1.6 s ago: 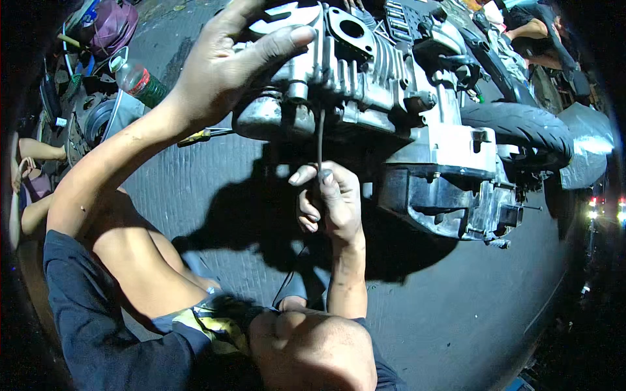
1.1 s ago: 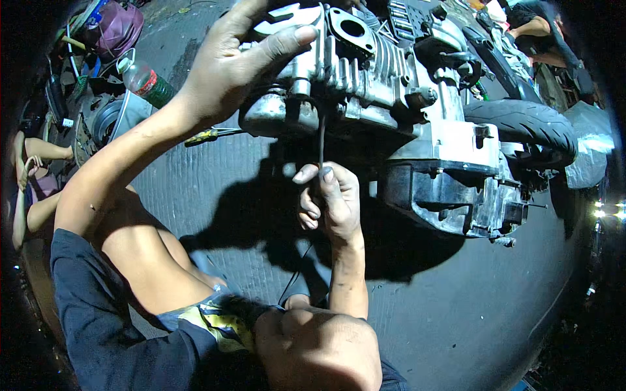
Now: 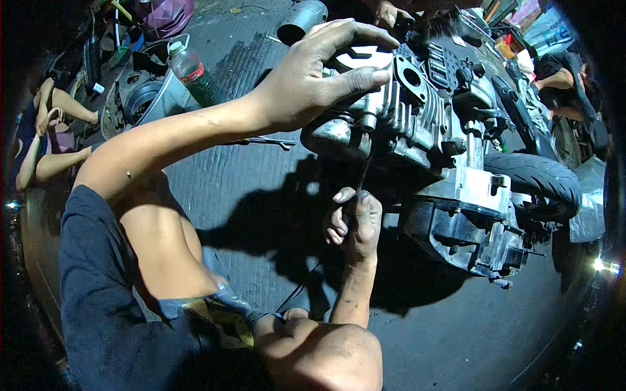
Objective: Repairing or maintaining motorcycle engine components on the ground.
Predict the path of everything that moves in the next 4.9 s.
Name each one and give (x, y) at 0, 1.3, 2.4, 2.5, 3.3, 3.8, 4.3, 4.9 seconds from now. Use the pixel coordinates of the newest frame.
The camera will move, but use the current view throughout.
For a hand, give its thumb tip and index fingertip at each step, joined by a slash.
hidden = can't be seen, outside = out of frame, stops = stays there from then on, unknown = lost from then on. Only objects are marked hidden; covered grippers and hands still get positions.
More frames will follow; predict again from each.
long screwdriver with dark handle: (358, 195) (361, 179) (356, 179) (350, 187) (343, 194) (348, 190) (345, 207) (358, 217)
left hand: (370, 76)/(385, 46) (363, 69)/(379, 39) (350, 48)/(379, 38) (351, 46)/(379, 37) (350, 43)/(375, 34) (356, 51)/(378, 40) (360, 60)/(384, 43) (366, 64)/(382, 39)
right hand: (369, 193)/(334, 198) (364, 182)/(334, 184) (372, 180)/(332, 198) (365, 184)/(327, 204) (356, 192)/(321, 217) (352, 190)/(324, 209) (349, 204)/(327, 217) (365, 223)/(368, 174)

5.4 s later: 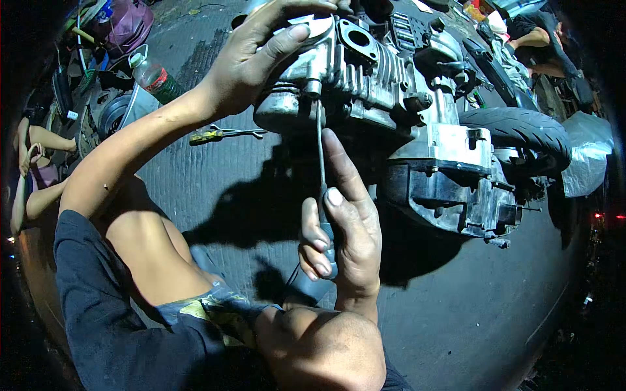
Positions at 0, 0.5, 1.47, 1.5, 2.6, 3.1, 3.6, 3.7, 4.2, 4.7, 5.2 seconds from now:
long screwdriver with dark handle: (323, 188) (334, 189) (298, 187) (300, 191) (303, 196) (298, 187) (299, 189) (294, 186) (318, 194) (317, 218) (320, 209)
left hand: (307, 32)/(327, 9) (304, 30)/(324, 8) (304, 36)/(326, 17) (305, 36)/(326, 16) (305, 35)/(326, 16) (308, 37)/(326, 12) (305, 40)/(322, 14) (305, 42)/(320, 16) (293, 106)/(323, 18) (289, 108)/(324, 21) (283, 116)/(324, 25)
right hand: (333, 196)/(327, 142) (346, 188)/(331, 141) (305, 187)/(305, 135) (308, 186)/(307, 135) (314, 192)/(303, 141) (309, 188)/(304, 140) (305, 188)/(302, 143) (299, 185)/(292, 140) (315, 206)/(320, 160) (313, 228)/(322, 191) (315, 222)/(319, 188)

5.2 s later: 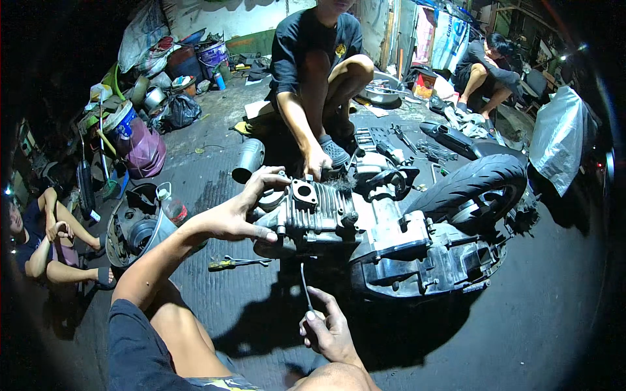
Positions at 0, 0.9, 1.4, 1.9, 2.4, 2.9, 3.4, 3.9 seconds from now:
long screwdriver with dark handle: (310, 306) (295, 286) (294, 283) (296, 283) (293, 285) (296, 288) (306, 284) (306, 283)
left hand: (271, 246)/(286, 181) (262, 259)/(289, 179) (248, 254)/(287, 176) (249, 255)/(285, 176) (253, 255)/(283, 173) (256, 259)/(283, 172) stops
right hand: (306, 315)/(308, 292) (295, 297)/(300, 274) (297, 299)/(298, 278) (295, 295)/(298, 277) (292, 287)/(296, 271) (295, 295)/(298, 286) (300, 304)/(299, 280) (305, 294)/(313, 269)

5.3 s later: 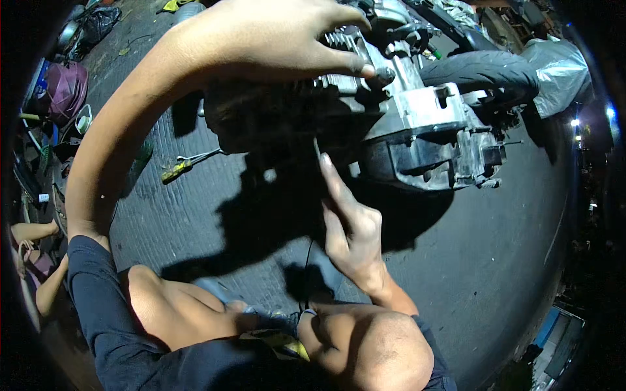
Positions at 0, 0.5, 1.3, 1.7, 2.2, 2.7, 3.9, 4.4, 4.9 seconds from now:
long screwdriver with dark handle: (325, 184) (296, 183) (333, 167) (314, 180) (327, 177) (330, 188) (323, 186) (303, 199) (321, 201)
left hand: (359, 70)/(348, 24) (361, 61)/(342, 19) (362, 55)/(339, 12) (357, 59)/(338, 16) (367, 68)/(345, 21) (347, 58)/(351, 22) (382, 55)/(362, 15) (379, 58)/(359, 20) (374, 58)/(354, 28)
right hand: (331, 207)/(329, 158) (303, 193)/(297, 161) (324, 179)/(335, 136) (312, 182)/(322, 144) (325, 180)/(335, 141) (326, 197)/(337, 159) (320, 183)/(329, 156) (306, 193)/(299, 190) (323, 193)/(301, 190)

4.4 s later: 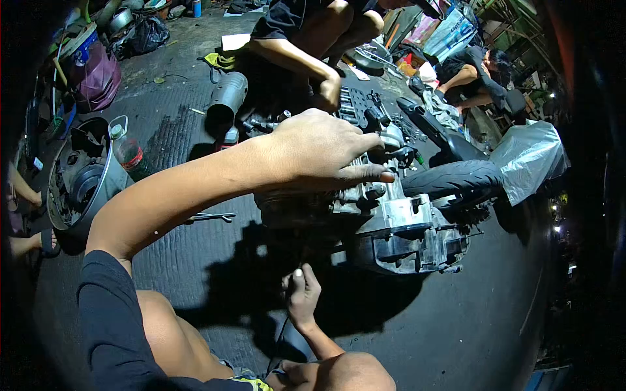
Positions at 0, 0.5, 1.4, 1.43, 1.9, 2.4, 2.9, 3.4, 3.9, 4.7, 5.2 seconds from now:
long screwdriver with dark handle: (294, 274) (315, 276) (303, 260) (300, 261) (300, 269) (312, 255) (297, 266) (329, 262) (316, 258) (320, 253) (323, 256)
left hand: (378, 178)/(369, 144) (374, 177)/(364, 149) (369, 162)/(363, 143) (370, 163)/(363, 144) (377, 171)/(357, 145) (377, 171)/(365, 141) (378, 169)/(358, 143) (385, 183)/(359, 153) stops
right hand: (299, 270)/(293, 266) (318, 269)/(299, 265) (308, 260)/(292, 263) (306, 260)/(290, 264) (300, 265)/(290, 269) (312, 259)/(300, 263) (298, 264)/(289, 272) (331, 254)/(316, 259) (330, 251)/(316, 251) (330, 249)/(314, 247) (329, 251)/(317, 245)

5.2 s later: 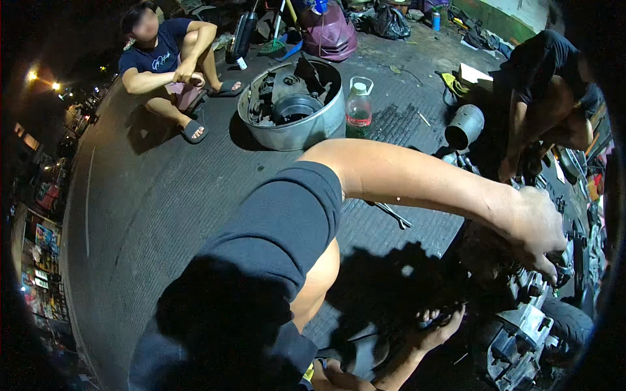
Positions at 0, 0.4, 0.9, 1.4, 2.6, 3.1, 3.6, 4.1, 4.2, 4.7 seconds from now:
long screwdriver with dark handle: (451, 311) (467, 316) (460, 312) (442, 306) (456, 314) (456, 310) (450, 314) (439, 308) (448, 315) (456, 306)
left hand: (544, 284)/(542, 246) (543, 283)/(541, 246) (541, 279)/(541, 248) (542, 265)/(548, 236) (540, 279)/(545, 245) unknown
right hand: (458, 311)/(454, 299) (463, 318)/(456, 311) (466, 313)/(452, 308) (449, 304)/(431, 308) (466, 304)/(450, 304) (464, 296)/(446, 297) (465, 309)/(445, 310) (440, 308)/(421, 308) (450, 310)/(428, 308) (462, 307)/(434, 312)

